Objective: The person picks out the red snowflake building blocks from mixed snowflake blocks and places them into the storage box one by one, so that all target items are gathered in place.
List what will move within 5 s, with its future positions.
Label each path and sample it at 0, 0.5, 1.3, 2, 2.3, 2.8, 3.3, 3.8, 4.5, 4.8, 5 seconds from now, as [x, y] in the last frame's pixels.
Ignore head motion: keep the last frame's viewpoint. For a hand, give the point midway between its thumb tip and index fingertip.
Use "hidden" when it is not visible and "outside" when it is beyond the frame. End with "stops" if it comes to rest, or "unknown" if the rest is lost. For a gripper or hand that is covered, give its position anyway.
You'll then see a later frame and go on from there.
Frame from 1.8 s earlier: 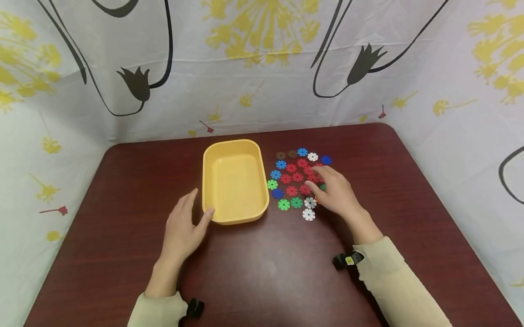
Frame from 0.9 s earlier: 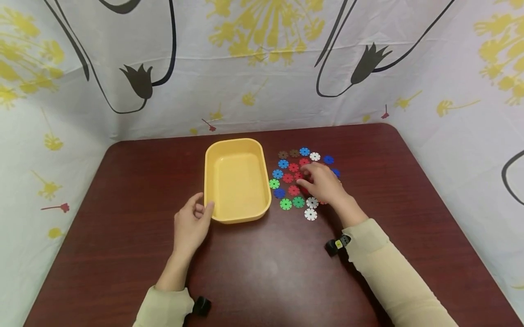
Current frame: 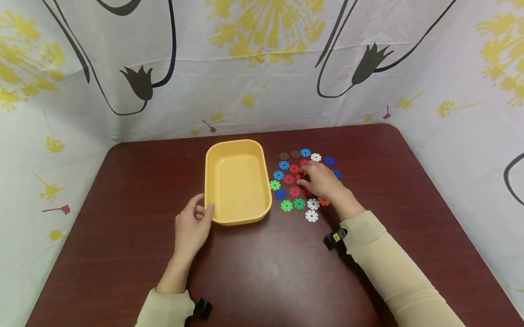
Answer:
red snowflake block: [300, 177] [300, 178] [305, 179] [302, 178] [303, 178] [303, 178] [301, 172] [294, 162] [273, 160] [261, 160] [253, 161]
right hand: [302, 177] [304, 180] [310, 181] [307, 182] [306, 180] [306, 181] [303, 175] [295, 164] [275, 161] [262, 162] [255, 163]

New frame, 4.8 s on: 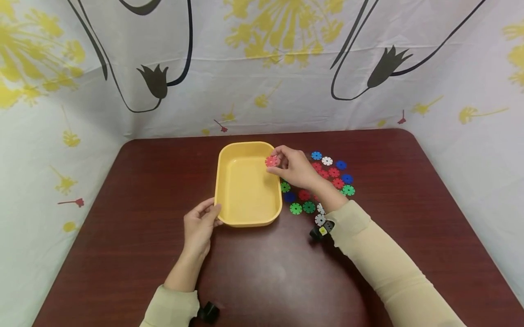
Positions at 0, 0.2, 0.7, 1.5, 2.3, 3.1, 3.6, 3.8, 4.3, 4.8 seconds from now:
red snowflake block: [273, 162] [264, 163] [256, 161] [242, 163] [237, 165] [239, 169] stops
right hand: [274, 163] [266, 164] [257, 163] [244, 165] [240, 166] [244, 164] [262, 151] [275, 150] [293, 162] [301, 171]

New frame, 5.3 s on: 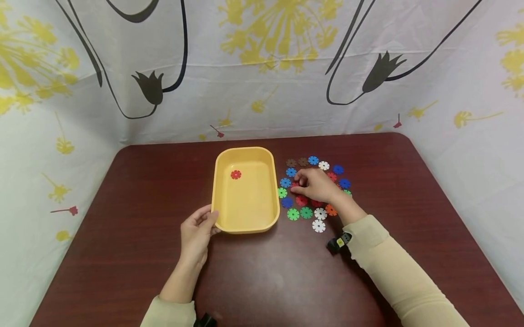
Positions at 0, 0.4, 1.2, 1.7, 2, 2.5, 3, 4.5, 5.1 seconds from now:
red snowflake block: [295, 186] [296, 186] [298, 184] [297, 179] [294, 173] [287, 164] [277, 164] [240, 171] [233, 179]
right hand: [298, 187] [299, 188] [300, 186] [298, 181] [296, 175] [289, 166] [278, 166] [242, 174] [234, 181]

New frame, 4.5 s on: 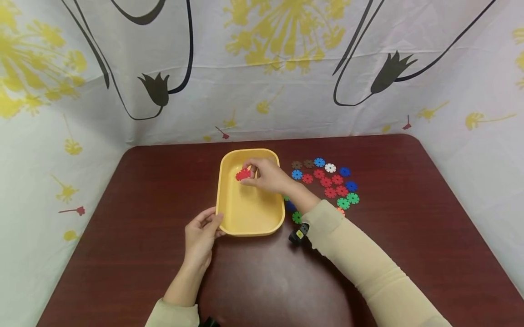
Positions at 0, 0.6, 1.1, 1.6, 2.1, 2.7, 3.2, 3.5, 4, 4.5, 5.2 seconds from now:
red snowflake block: [245, 174] [237, 181] [242, 186] stops
right hand: [246, 176] [239, 183] [244, 189] [245, 185] [240, 179] [265, 167] [287, 172] [295, 174] [304, 185] [308, 198] [310, 199]

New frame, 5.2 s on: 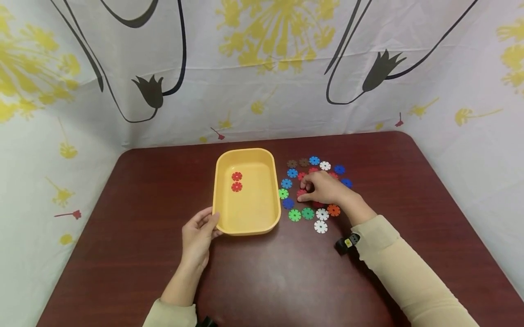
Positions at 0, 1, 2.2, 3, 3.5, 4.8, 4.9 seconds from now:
red snowflake block: [301, 194] [301, 190] [287, 168] [269, 168] [255, 173] [233, 185] [234, 188]
right hand: [305, 197] [303, 193] [289, 171] [271, 171] [257, 174] [235, 189] [237, 192]

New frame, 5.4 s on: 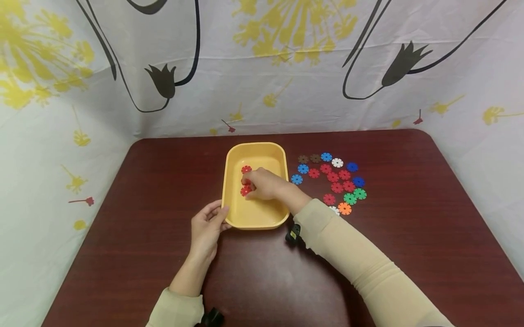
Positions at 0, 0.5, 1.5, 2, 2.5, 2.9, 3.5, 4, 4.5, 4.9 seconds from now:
red snowflake block: [314, 173] [314, 173] [314, 173] [314, 173] [314, 175] [314, 179] [314, 183] stops
right hand: [248, 192] [250, 180] [287, 165] [309, 163] [316, 174] [317, 183] [318, 185] stops

